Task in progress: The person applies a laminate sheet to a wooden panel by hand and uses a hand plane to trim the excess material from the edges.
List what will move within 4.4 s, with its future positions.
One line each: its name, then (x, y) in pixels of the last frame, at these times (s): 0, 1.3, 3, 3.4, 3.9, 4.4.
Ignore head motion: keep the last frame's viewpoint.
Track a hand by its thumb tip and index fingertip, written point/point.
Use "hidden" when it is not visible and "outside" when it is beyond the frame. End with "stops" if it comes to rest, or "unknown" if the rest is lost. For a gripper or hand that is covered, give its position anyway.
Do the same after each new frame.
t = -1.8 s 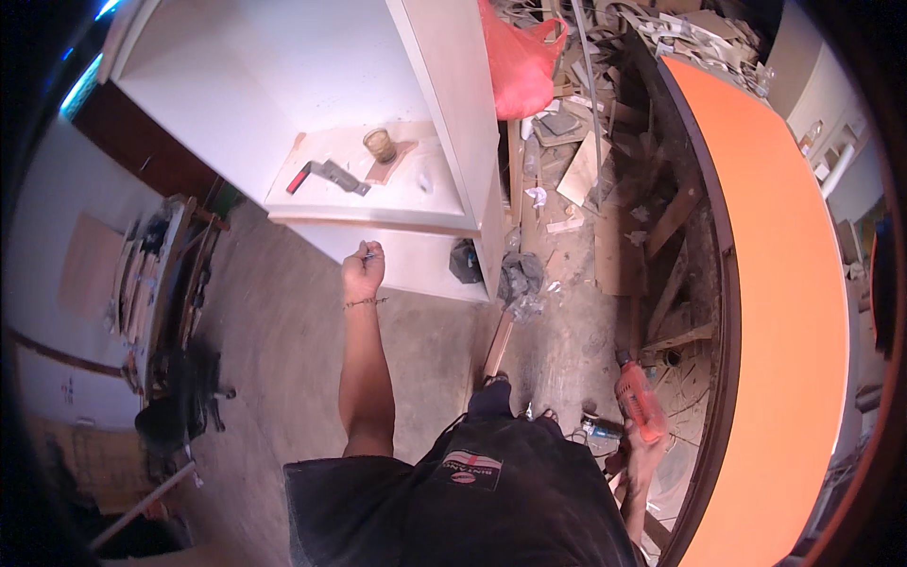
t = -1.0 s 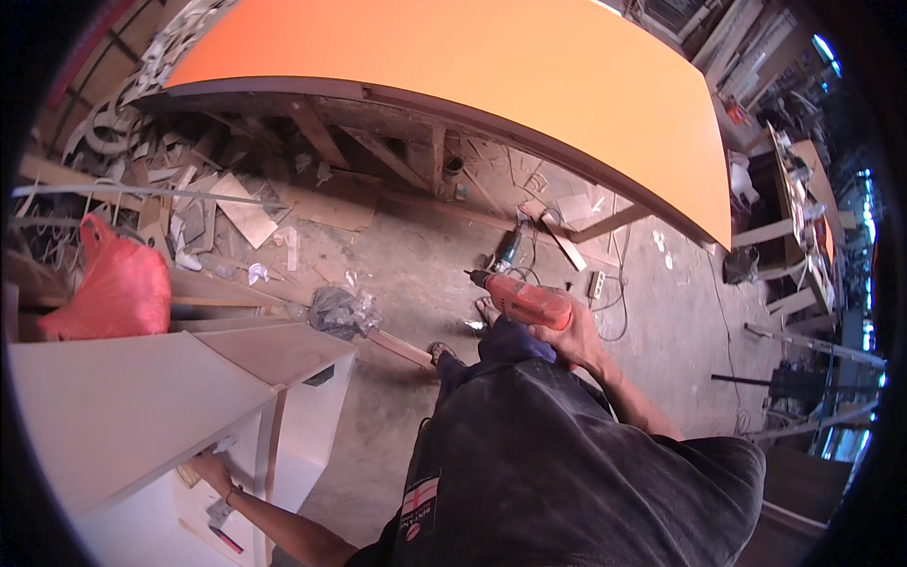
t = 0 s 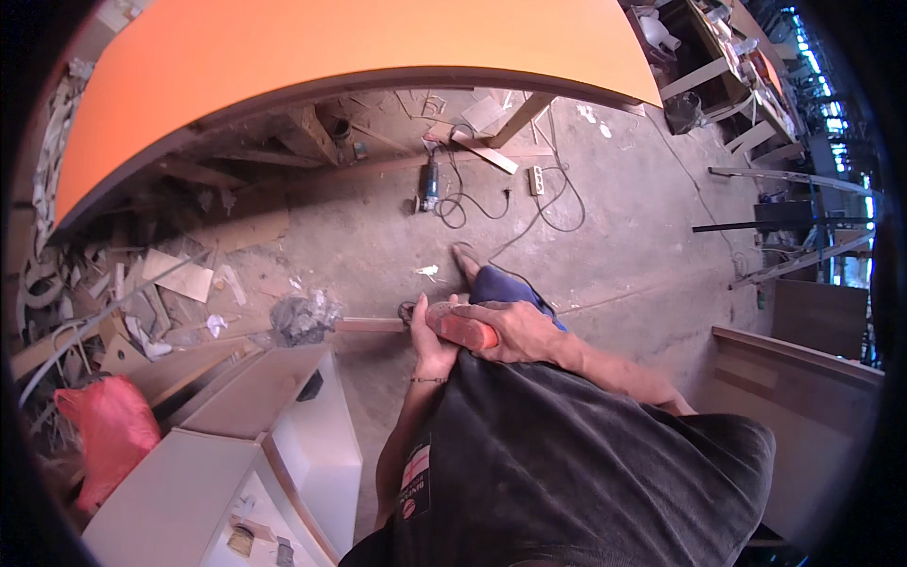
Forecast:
orange corded drill: (465, 329) (588, 264) (540, 271) (556, 279) (541, 270) (540, 265)
left hand: (418, 295)/(446, 294) (532, 92)/(543, 63) (564, 87)/(564, 80) (578, 91)/(593, 79) (449, 77)/(458, 57) (439, 72)/(452, 57)
right hand: (483, 350)/(463, 309) (640, 247)/(633, 247) (622, 289)/(624, 290) (595, 288)/(591, 285) (584, 285)/(581, 287) (593, 270)/(588, 270)

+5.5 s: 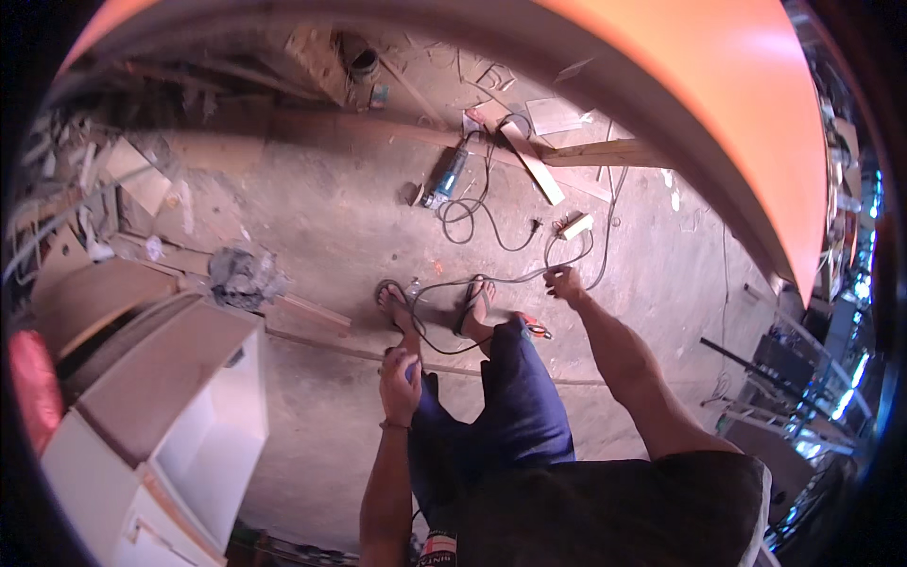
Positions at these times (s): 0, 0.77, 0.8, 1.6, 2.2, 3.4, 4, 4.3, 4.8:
blue and black angle grinder: (446, 176) (460, 172) (458, 170) (415, 149) (327, 215) (313, 232) (324, 230) (320, 230) (317, 225)
left hand: (416, 362)/(412, 355) (458, 190)/(444, 164) (457, 188)/(443, 163) (425, 158)/(409, 139) (338, 206)/(318, 197) (318, 221)/(303, 213) (329, 218)/(313, 210) (325, 218)/(308, 207) (322, 214)/(308, 204)
right hand: (541, 273)/(544, 273) (524, 226)/(537, 230) (523, 225)/(535, 229) (505, 257)/(509, 246) (587, 238)/(591, 243) (570, 214)/(571, 216) (566, 224)/(565, 224) stops

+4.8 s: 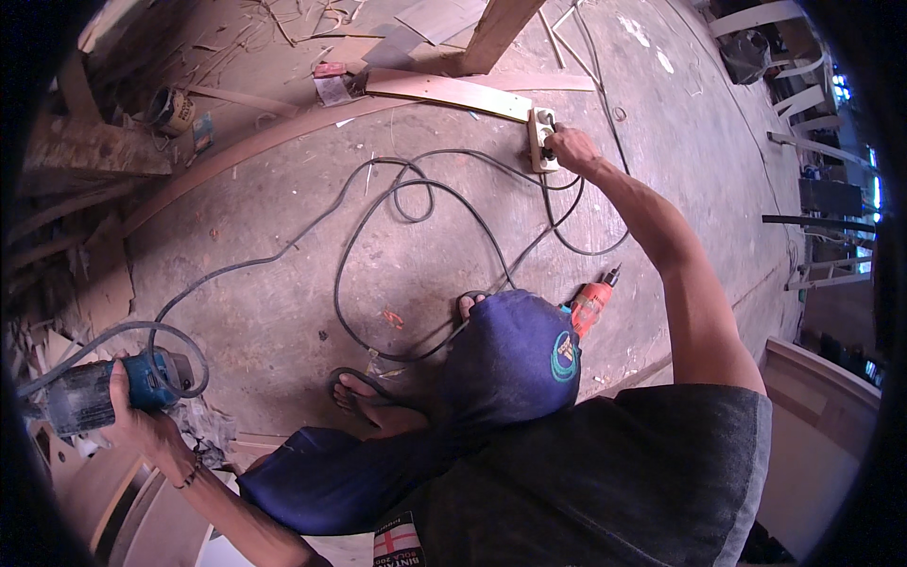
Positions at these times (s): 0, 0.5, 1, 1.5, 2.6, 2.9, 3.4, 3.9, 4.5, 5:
orange corded drill: (591, 303) (591, 303) (591, 303) (591, 303) (589, 303) (592, 300) (568, 253) (384, 92) (388, 36) (322, 66)
blue and black angle grinder: (113, 391) (116, 389) (117, 386) (117, 403) (115, 385) (114, 384) (113, 397) (130, 458) (154, 499) (139, 473)
white power strip: (543, 140) (541, 139) (540, 141) (629, 149) (639, 180) stops
left hand: (114, 368)/(102, 360) (117, 365)/(97, 359) (124, 357)/(102, 350) (142, 378)/(112, 373) (135, 362)/(113, 358) (136, 361)/(112, 356) (127, 373)/(108, 370) (141, 437)/(117, 435) (166, 479)/(141, 477) (150, 453)/(127, 451)
right hand: (558, 146)/(554, 148) (558, 156)/(551, 157) (555, 156)/(546, 157) (625, 171)/(640, 155) (538, 338)/(555, 306) (562, 323)/(577, 309) (553, 286)/(586, 268) (415, 68)/(415, 77) (413, 24)/(417, 30) (380, 171)/(359, 157)

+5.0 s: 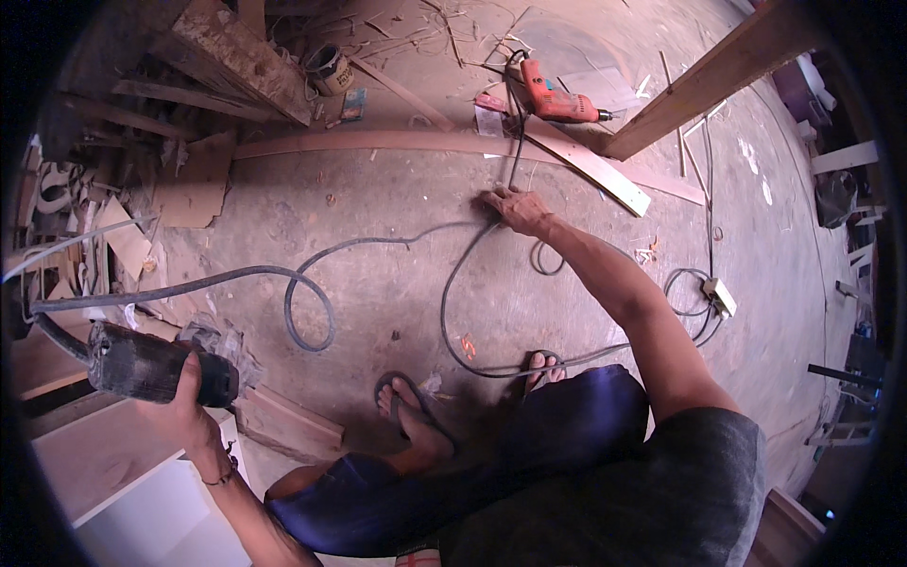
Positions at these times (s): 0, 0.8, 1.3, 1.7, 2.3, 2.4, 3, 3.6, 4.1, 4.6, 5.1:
blue and black angle grinder: (162, 369) (153, 360) (157, 327) (154, 341) (158, 338) (173, 328) (305, 352) (363, 308) (514, 231) (537, 237) (538, 229)
white power strip: (720, 298) (720, 298) (720, 298) (558, 289) (574, 194) (588, 221) stops
left hand: (187, 358)/(159, 342) (174, 348)/(157, 336) (186, 316)/(169, 302) (178, 329)/(162, 315) (202, 343)/(171, 331) (219, 338)/(176, 312) (354, 345)/(371, 310) (375, 296)/(399, 260) (353, 327)/(345, 254) (394, 352)/(378, 284) (364, 363)/(352, 292)
right hand: (503, 215)/(490, 194) (608, 226)/(617, 223) (643, 283)/(647, 283) (610, 132)/(596, 117) (631, 36)/(625, 13) (587, 70)/(584, 34) (381, 313)/(370, 342) (402, 318)/(399, 297) (537, 263)/(540, 231) (563, 265)/(571, 239) (554, 298)/(563, 266)

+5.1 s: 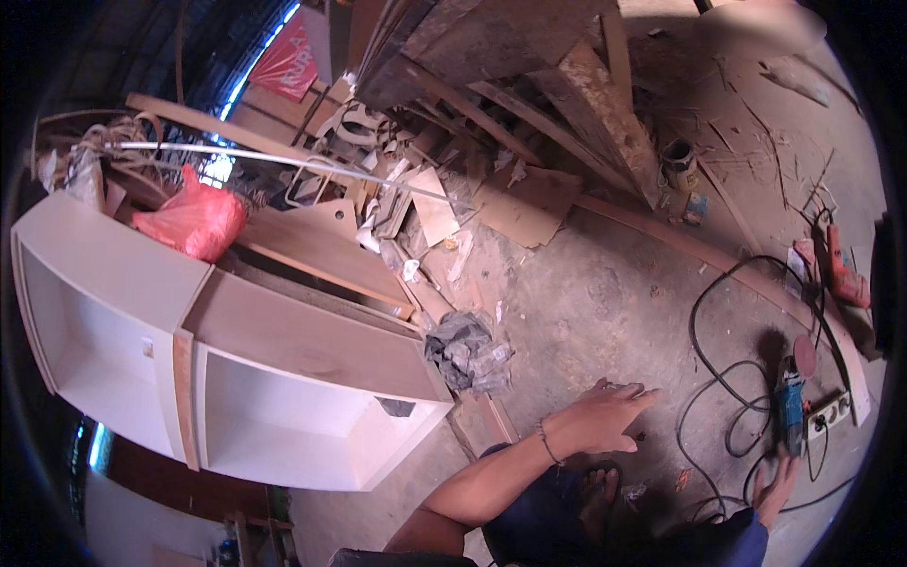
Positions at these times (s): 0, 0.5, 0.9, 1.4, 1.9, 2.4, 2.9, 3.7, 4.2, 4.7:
left hand: (624, 446)/(653, 387) (622, 440)/(647, 383) (628, 430)/(651, 374) (640, 425)/(662, 369) (642, 425)/(662, 369) (640, 425)/(659, 368) (661, 461)/(670, 422) outside (407, 524)/(427, 515) outside
right hand: (762, 476)/(785, 450) (708, 536)/(729, 516) (702, 538)/(721, 520) (696, 541)/(713, 524) (690, 551)/(705, 536) (695, 532)/(708, 518) (710, 520)/(718, 507) unknown

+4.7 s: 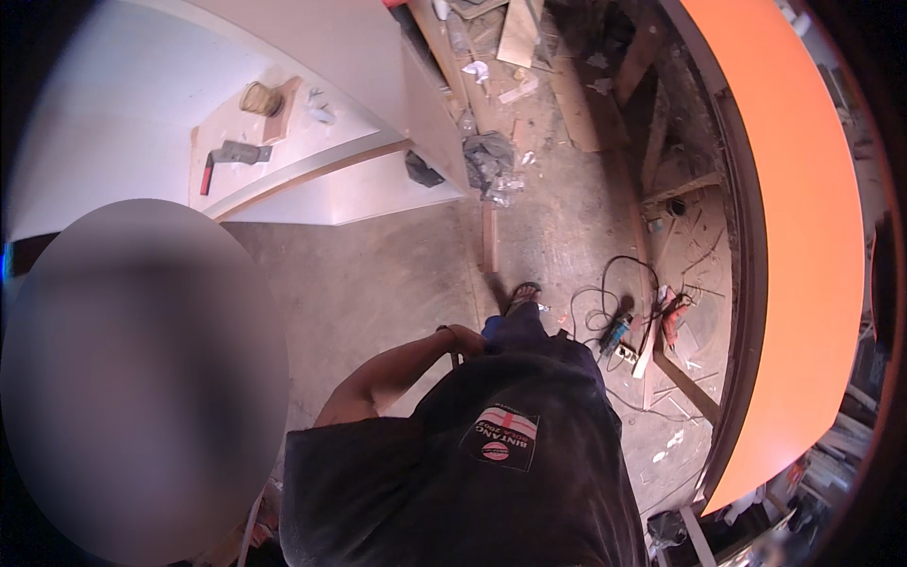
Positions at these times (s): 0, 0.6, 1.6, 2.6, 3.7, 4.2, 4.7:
dark hand plane: (242, 152) (242, 152) (242, 152) hidden hidden outside outside
left hand: (481, 364)/(480, 367) (486, 379)/(485, 386) (271, 194)/(258, 205) (317, 289)/(317, 298) outside outside outside
right hand: (612, 375)/(613, 373) (625, 371)/(626, 367) (637, 312)/(637, 303) (627, 251)/(624, 258) outside outside outside

